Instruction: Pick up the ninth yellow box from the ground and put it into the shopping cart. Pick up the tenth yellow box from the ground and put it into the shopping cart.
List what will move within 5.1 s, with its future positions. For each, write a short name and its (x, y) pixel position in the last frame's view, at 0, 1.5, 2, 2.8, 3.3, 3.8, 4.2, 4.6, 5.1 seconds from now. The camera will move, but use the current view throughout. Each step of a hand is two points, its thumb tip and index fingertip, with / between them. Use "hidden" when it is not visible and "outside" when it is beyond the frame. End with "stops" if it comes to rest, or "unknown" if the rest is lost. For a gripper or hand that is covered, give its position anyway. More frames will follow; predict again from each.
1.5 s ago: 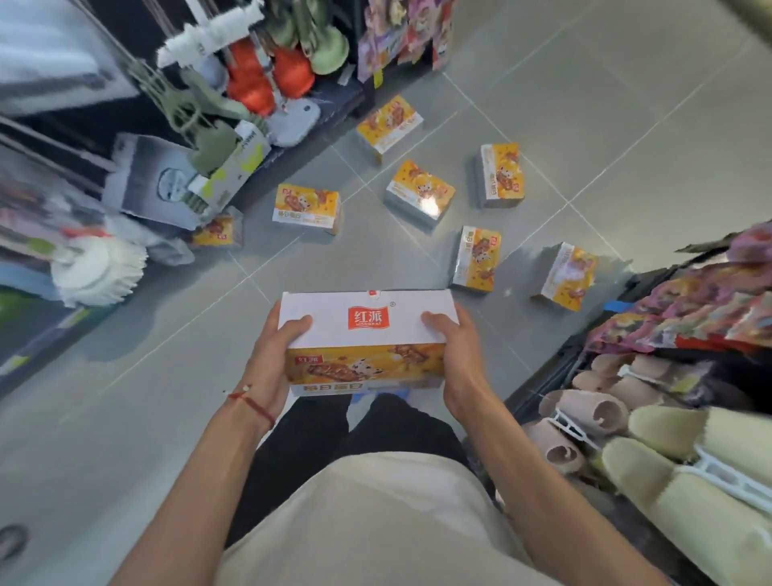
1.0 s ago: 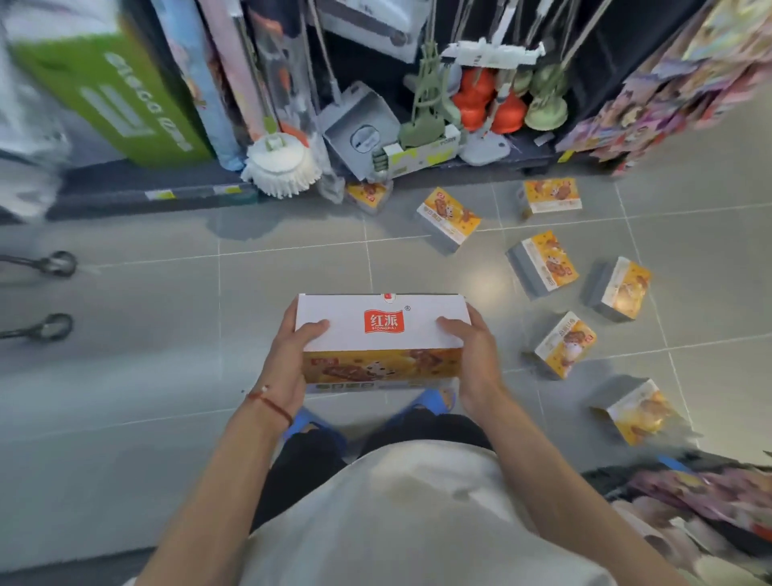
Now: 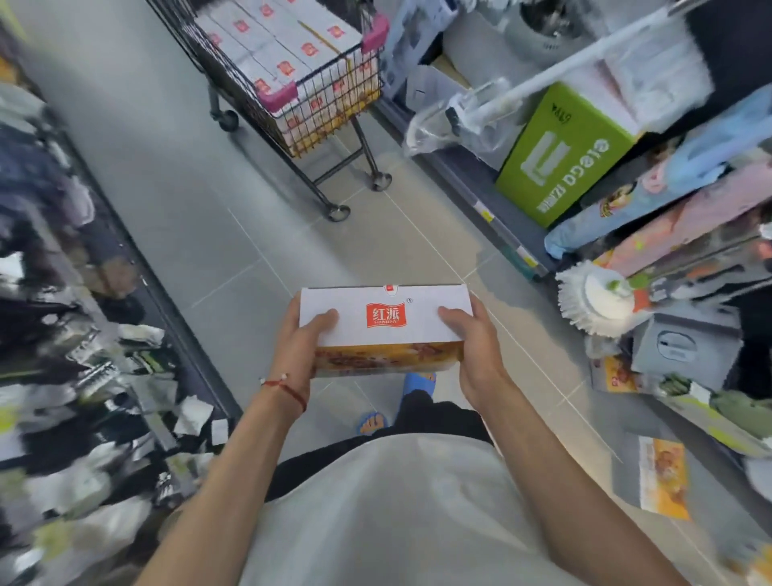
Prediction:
yellow and white snack box: (386, 326) outside outside (203, 4) (200, 3) outside outside outside hidden
left hand: (332, 311)/(323, 292) outside outside outside outside outside outside (193, 30)/(209, 32) (275, 172)/(289, 178)
right hand: (440, 314)/(443, 294) outside outside outside/(229, 0) outside outside outside (164, 53)/(178, 51) (218, 199)/(229, 203)

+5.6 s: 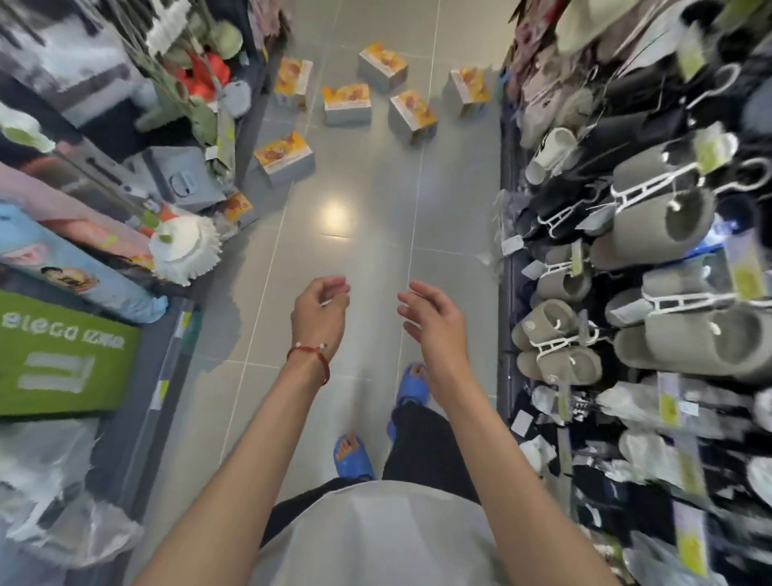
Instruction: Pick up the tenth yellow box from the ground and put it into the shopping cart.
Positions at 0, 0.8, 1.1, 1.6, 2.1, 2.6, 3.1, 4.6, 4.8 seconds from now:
yellow and white snack box: (283, 157) (283, 157) (283, 157) (283, 157) (283, 157) (283, 157) (284, 157) outside outside
left hand: (342, 299)/(343, 281) (318, 79)/(318, 74) (269, 19)/(269, 18) outside/(253, 4) (262, 52)/(261, 49) (266, 132)/(267, 134) (264, 149)/(261, 162) outside outside
right hand: (406, 299)/(406, 286) (364, 57)/(360, 54) outside outside (295, 29)/(294, 30) (299, 110)/(298, 112) (297, 138)/(301, 147) outside outside

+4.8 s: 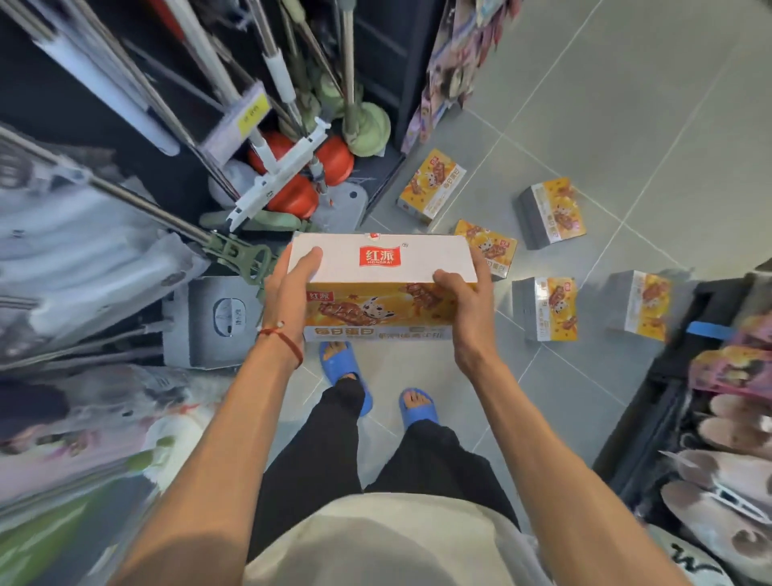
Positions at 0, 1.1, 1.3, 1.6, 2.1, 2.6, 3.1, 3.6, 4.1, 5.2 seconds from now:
yellow and white snack box: (381, 284) outside outside outside outside outside outside outside outside outside
left hand: (322, 252)/(319, 239) outside outside outside outside outside outside outside outside outside
right hand: (438, 274)/(459, 246) (321, 571)/(297, 528) outside outside outside outside outside outside outside outside

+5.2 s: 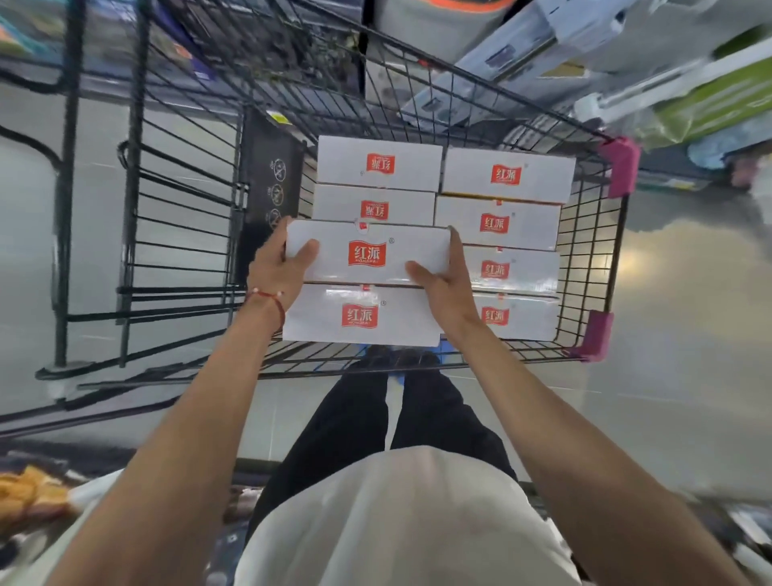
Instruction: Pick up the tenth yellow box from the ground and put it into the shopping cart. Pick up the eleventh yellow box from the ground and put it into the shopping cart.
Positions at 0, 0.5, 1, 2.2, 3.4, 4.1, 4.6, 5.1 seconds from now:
left hand: (314, 243)/(307, 229) (310, 250)/(289, 227) (363, 269)/(359, 239) outside outside outside outside outside
right hand: (409, 265)/(448, 230) (410, 263)/(428, 231) (502, 317)/(503, 293) outside outside outside outside outside

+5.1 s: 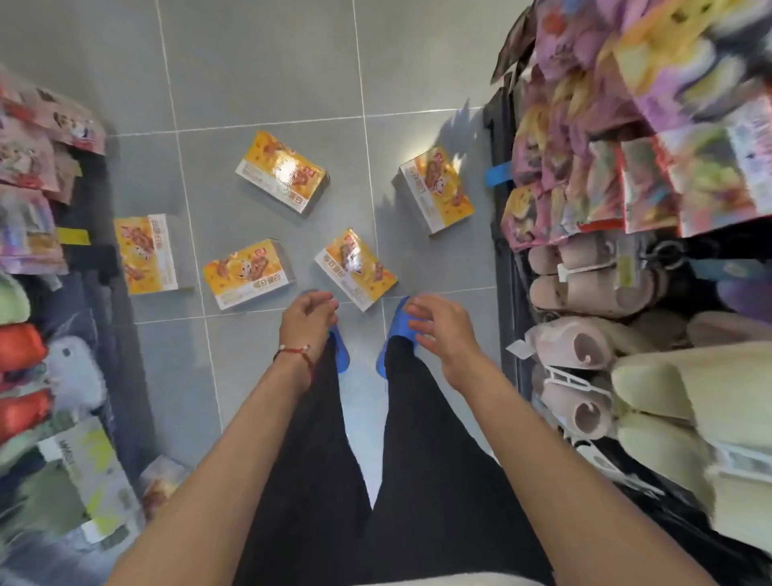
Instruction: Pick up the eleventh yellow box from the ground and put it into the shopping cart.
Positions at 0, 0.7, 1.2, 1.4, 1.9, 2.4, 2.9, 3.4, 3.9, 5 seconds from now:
yellow and white snack box: (356, 269) (356, 269) (359, 270) (358, 269) (364, 268) (384, 277) (378, 291) (334, 286) (330, 435) outside
left hand: (333, 305)/(334, 300) (330, 254)/(330, 253) (352, 233)/(341, 234) (351, 232)/(344, 238) (334, 240)/(332, 239) (340, 249)/(333, 236) (316, 254)/(314, 243) (246, 202)/(263, 195) (313, 326)/(328, 310) outside
right hand: (420, 311)/(412, 314) (389, 277)/(388, 280) (391, 269)/(380, 277) (387, 272)/(381, 278) (389, 263)/(405, 270) (414, 279)/(445, 270) (425, 297)/(466, 271) (381, 309)/(436, 283) (371, 486)/(422, 489) outside

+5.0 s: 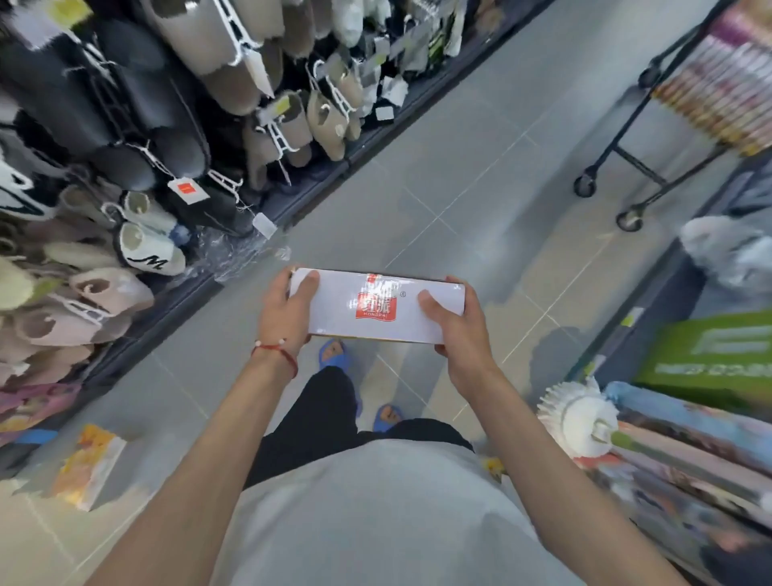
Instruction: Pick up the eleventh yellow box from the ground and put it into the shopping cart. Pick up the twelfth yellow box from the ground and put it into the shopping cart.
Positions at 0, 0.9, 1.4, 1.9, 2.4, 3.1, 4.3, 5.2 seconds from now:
yellow and white snack box: (378, 306) (586, 69) outside outside outside outside outside outside
left hand: (311, 275)/(312, 271) (547, 34)/(547, 41) outside outside outside outside outside outside
right hand: (421, 295)/(437, 282) (617, 97)/(632, 109) outside/(768, 20) outside outside outside outside outside

